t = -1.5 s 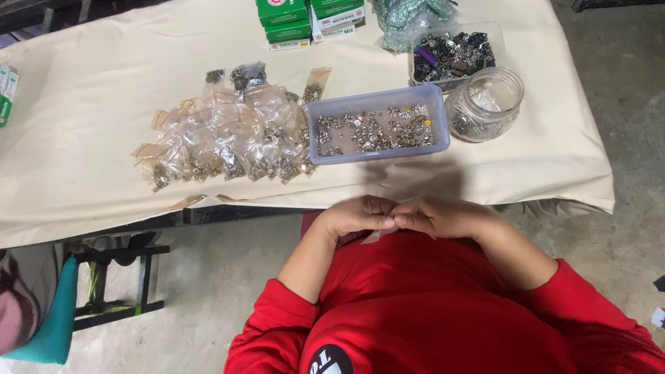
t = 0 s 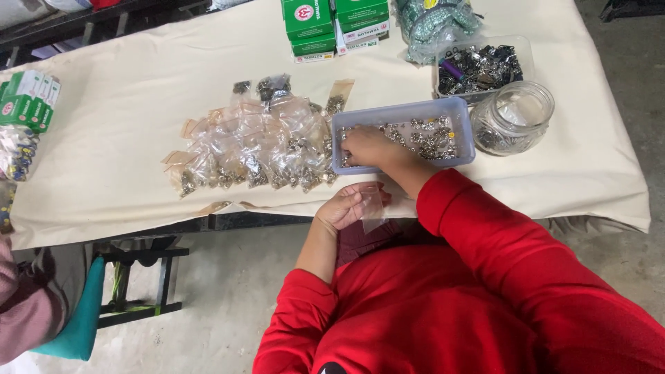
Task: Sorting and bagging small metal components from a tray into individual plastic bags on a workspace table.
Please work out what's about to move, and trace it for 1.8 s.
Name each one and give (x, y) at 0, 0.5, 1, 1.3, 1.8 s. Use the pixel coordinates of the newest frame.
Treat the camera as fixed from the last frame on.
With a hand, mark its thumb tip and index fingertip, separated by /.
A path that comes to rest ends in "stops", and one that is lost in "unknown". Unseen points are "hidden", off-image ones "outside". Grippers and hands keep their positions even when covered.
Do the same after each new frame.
small clear plastic bag: (371, 207) (371, 209) (370, 209) (371, 210) (358, 195)
left hand: (365, 195)/(380, 182) (365, 194)/(380, 184) (364, 195)/(379, 184) (365, 195)/(380, 184) (346, 188)/(368, 172)
right hand: (347, 165)/(351, 156) (415, 157)/(423, 162) (419, 159)/(432, 162) (404, 135)/(403, 137) (421, 136)/(426, 130)

